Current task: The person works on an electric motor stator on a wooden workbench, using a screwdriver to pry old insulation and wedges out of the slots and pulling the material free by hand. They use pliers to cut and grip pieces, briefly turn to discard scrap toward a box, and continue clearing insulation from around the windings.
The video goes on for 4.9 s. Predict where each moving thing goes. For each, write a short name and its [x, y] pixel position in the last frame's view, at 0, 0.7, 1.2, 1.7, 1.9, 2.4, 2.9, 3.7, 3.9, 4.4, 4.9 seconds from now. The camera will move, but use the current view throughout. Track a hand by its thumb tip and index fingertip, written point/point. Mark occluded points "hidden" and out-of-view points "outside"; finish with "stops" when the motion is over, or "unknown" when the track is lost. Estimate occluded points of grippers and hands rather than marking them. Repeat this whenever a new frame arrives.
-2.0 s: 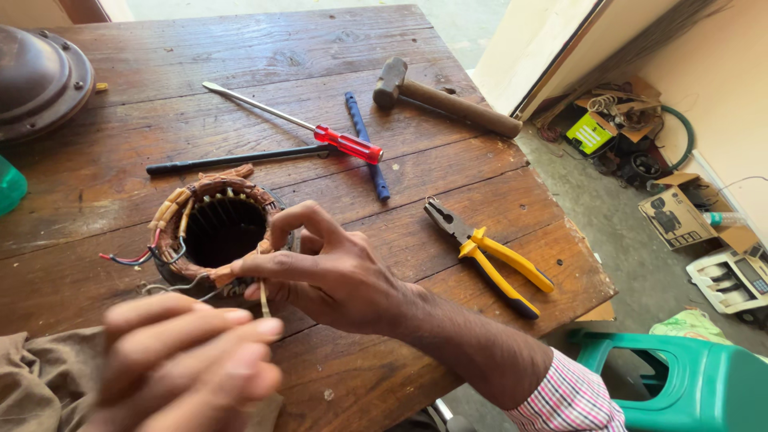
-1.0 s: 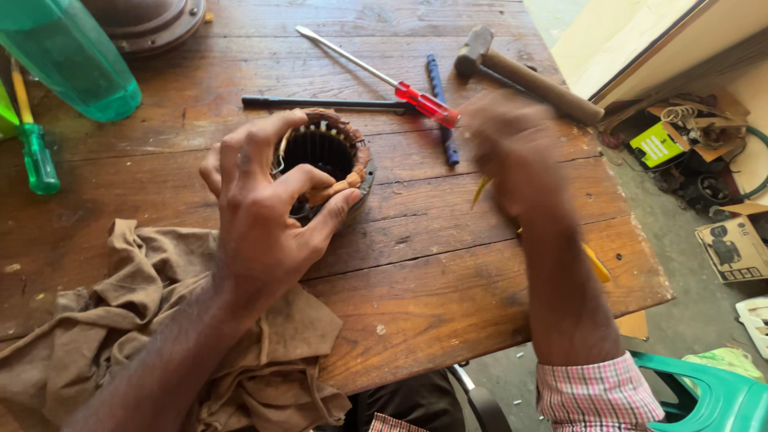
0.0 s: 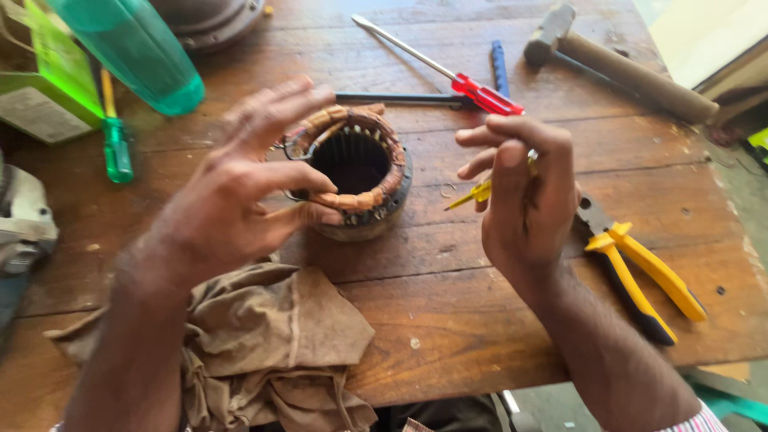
motor stator with copper windings: [354, 170] [348, 166] [349, 164] [347, 164] [345, 161] [348, 144] [343, 148] [351, 160] stops
small yellow tester screwdriver: [482, 191] hidden hidden [419, 199] [420, 198] [434, 209] [433, 266] [467, 192] [444, 215] [447, 214] [467, 216]
orange-brown insulation scrap: hidden hidden hidden hidden hidden hidden [419, 156] [498, 152] [516, 151] stops
left hand: [328, 222]/[322, 205] [326, 210]/[331, 194] [347, 200]/[348, 196] [357, 169]/[349, 163] [359, 174]/[351, 162] [372, 195]/[374, 166] [374, 221]/[386, 194] [364, 208]/[348, 194] [360, 210]/[356, 197] [375, 206]/[366, 196] [391, 226]/[388, 225]
right hand: [506, 148]/[500, 128] [398, 196]/[376, 167] [388, 201]/[369, 181] [363, 212]/[367, 170] [360, 207]/[363, 169] [376, 197]/[370, 180] [439, 141]/[414, 149] [415, 170]/[419, 134] [389, 212]/[387, 182] [399, 197]/[396, 177] [402, 213]/[395, 194]

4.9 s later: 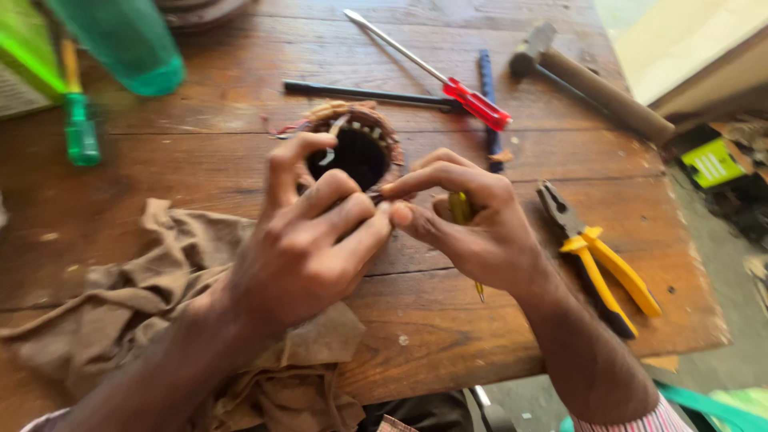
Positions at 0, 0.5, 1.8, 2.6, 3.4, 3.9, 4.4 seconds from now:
motor stator with copper windings: [350, 154] [342, 162] [356, 163] [359, 163] [350, 168] [354, 176] [364, 175]
small yellow tester screwdriver: [462, 216] [460, 211] [462, 222] [459, 211] [450, 227] [445, 237] [457, 238]
left hand: [391, 223]/[388, 222] [381, 237]/[379, 229] [379, 202]/[353, 208] [368, 174]/[334, 171] [360, 188]/[332, 188] [309, 158]/[326, 137] unknown
right hand: [400, 211]/[392, 192] [402, 188]/[408, 187] [414, 167]/[422, 182] [395, 219]/[419, 209] [383, 224]/[405, 172] [430, 158]/[426, 159] [473, 145]/[445, 150]

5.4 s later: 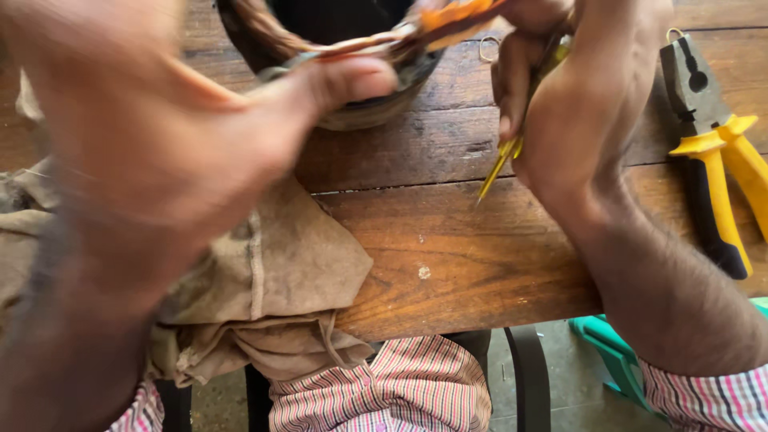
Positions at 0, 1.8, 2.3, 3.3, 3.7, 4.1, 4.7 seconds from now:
motor stator with copper windings: [342, 42] outside outside [319, 16] [328, 32] [318, 23] [316, 24]
small yellow tester screwdriver: [514, 144] [556, 61] [476, 53] [479, 117] [490, 104] [457, 67] [423, 86]
left hand: [303, 86]/[272, 46] outside [230, 51]/outside [270, 68]/[282, 37] [254, 61]/[268, 28] [259, 45]/[266, 24] [263, 41]/[268, 19]
right hand: outside/[526, 38] [534, 2]/[524, 2] [452, 39]/[457, 23] [463, 157]/[514, 90] [523, 136]/[519, 90] [483, 40]/[487, 47] [431, 78]/[454, 61]

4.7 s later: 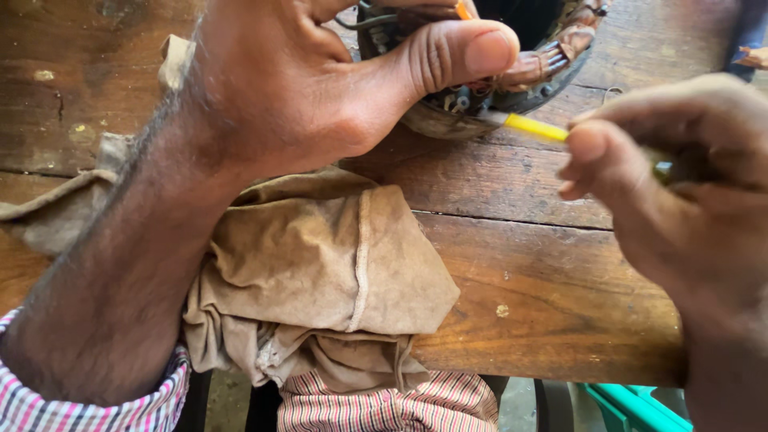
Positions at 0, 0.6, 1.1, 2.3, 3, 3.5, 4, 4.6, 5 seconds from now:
motor stator with copper windings: [482, 58] [485, 52] [491, 37] [475, 27] [478, 13] [468, 11] outside outside outside
small yellow tester screwdriver: [564, 137] [650, 149] [602, 127] [566, 49] outside outside [599, 52] [676, 127] [557, 212]
left hand: [453, 72]/[453, 48] [464, 67]/[459, 44] [503, 68]/[496, 56] [512, 53]/[497, 36] [468, 27]/[461, 18] outside [447, 57]/[453, 18] [517, 132]/[502, 125] [490, 94]/[520, 61]
right hand: [582, 132]/[605, 118] [601, 148]/[632, 123] [592, 142]/[602, 125] [606, 60]/[644, 40] [562, 46]/[598, 24] [528, 14]/[565, 26] unknown

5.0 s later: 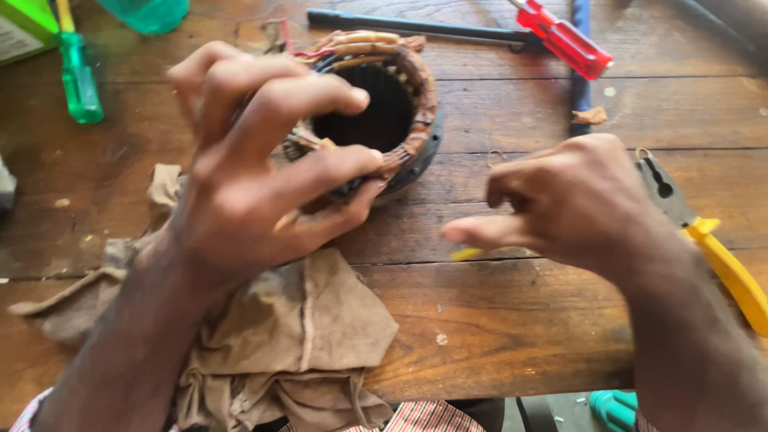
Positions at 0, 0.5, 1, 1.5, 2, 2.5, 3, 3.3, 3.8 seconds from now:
small yellow tester screwdriver: [470, 252] [519, 191] [491, 195] [468, 204] [412, 194] [444, 221] [449, 198] [419, 186] [418, 225]
left hand: [370, 183]/[373, 165] [382, 193]/[380, 184] [367, 200]/[355, 188] [359, 184]/[354, 163] [370, 169]/[372, 145] [368, 155]/[379, 153] [362, 150]/[371, 159] [356, 141]/[365, 153] [348, 126]/[368, 146]
right hand: [458, 238]/[503, 203] [569, 102]/[489, 183] [451, 192]/[460, 172] [430, 202]/[433, 172] [434, 210]/[420, 187] [420, 219]/[416, 196] [415, 195]/[444, 181] [411, 188]/[445, 183] [384, 213]/[418, 217]

